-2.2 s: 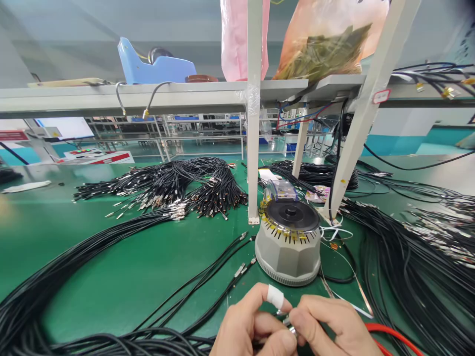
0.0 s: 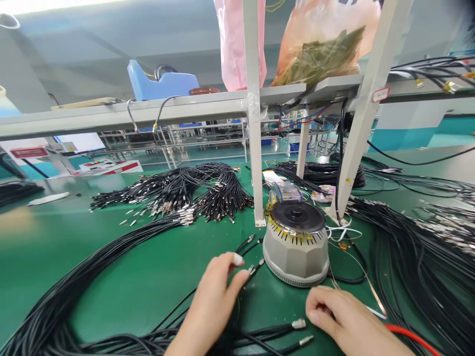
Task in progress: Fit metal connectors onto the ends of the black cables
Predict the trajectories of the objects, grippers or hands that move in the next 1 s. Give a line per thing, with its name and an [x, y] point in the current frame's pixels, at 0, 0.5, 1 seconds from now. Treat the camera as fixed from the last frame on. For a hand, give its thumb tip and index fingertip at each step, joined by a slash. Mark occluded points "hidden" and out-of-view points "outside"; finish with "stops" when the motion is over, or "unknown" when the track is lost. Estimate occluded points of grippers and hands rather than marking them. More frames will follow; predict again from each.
black cable with metal connector: [295, 325] [295, 325] [267, 315]
left hand: [249, 277]/[248, 274] [240, 280]/[242, 277] [246, 290]/[246, 287]
right hand: [309, 309]/[314, 324] [296, 296]/[301, 311] [271, 303]/[272, 307]

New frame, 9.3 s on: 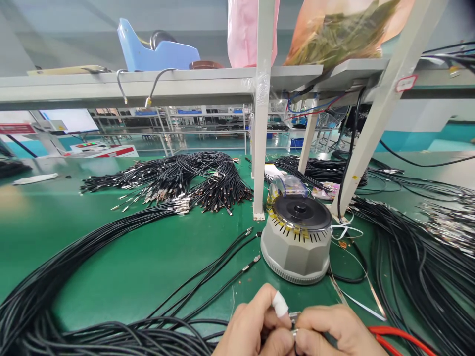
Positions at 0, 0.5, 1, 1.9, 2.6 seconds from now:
black cable with metal connector: [292, 331] [280, 301] [282, 296] hidden hidden
black cable with metal connector: [252, 263] [252, 263] [259, 303] [287, 307] [289, 315]
left hand: [299, 335]/[281, 332] [236, 269]/[241, 267] [246, 311]/[253, 301] [278, 319]/[278, 309] [289, 320]/[292, 302]

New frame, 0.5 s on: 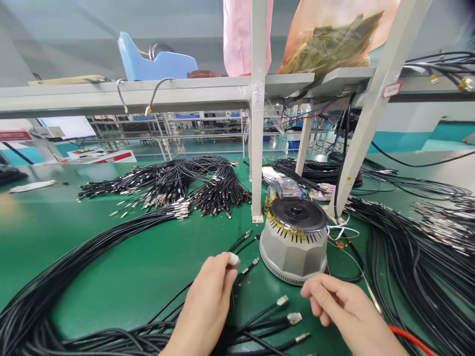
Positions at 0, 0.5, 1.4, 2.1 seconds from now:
black cable with metal connector: [252, 265] [258, 304] [284, 307] [287, 315]
left hand: [235, 272]/[240, 270] [245, 314]/[252, 303] [276, 320]/[276, 309] [287, 320]/[290, 302]
right hand: [304, 279]/[300, 301] [292, 291]/[290, 309] [295, 319]/[295, 336] [288, 303]/[307, 333]

